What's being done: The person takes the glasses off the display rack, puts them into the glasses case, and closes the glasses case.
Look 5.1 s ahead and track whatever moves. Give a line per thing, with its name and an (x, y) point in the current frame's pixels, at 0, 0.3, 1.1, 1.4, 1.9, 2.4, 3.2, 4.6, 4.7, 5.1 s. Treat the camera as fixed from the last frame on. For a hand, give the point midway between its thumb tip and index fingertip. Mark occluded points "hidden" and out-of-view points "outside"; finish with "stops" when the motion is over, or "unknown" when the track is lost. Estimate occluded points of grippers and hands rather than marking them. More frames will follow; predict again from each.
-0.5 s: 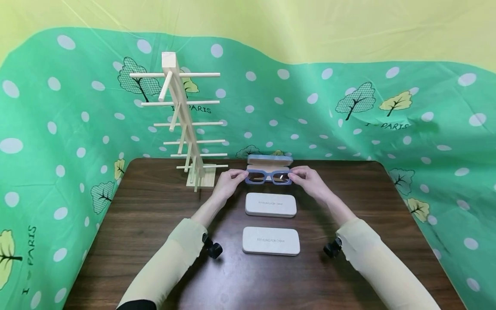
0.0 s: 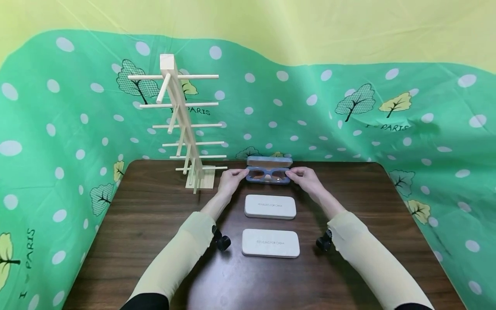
left hand: (256, 171) (256, 169) (257, 170) (257, 170) (257, 169) (256, 168) (251, 158) (259, 159) stops
right hand: (295, 173) (294, 173) (294, 174) (293, 173) (294, 173) (294, 173) (305, 161) (294, 162) stops

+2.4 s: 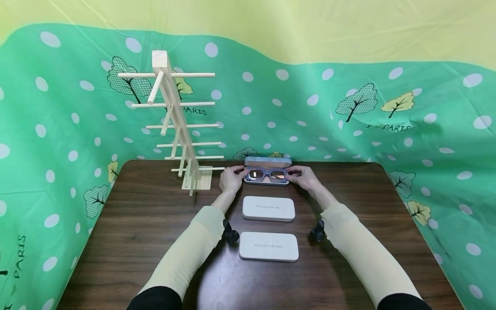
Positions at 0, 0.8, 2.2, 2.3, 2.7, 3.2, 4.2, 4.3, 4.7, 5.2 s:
left hand: (254, 168) (250, 159) (257, 160) (257, 160) (256, 161) (257, 162) (256, 164) stops
right hand: (293, 174) (305, 161) (293, 162) (293, 163) (294, 164) (294, 165) (294, 168) stops

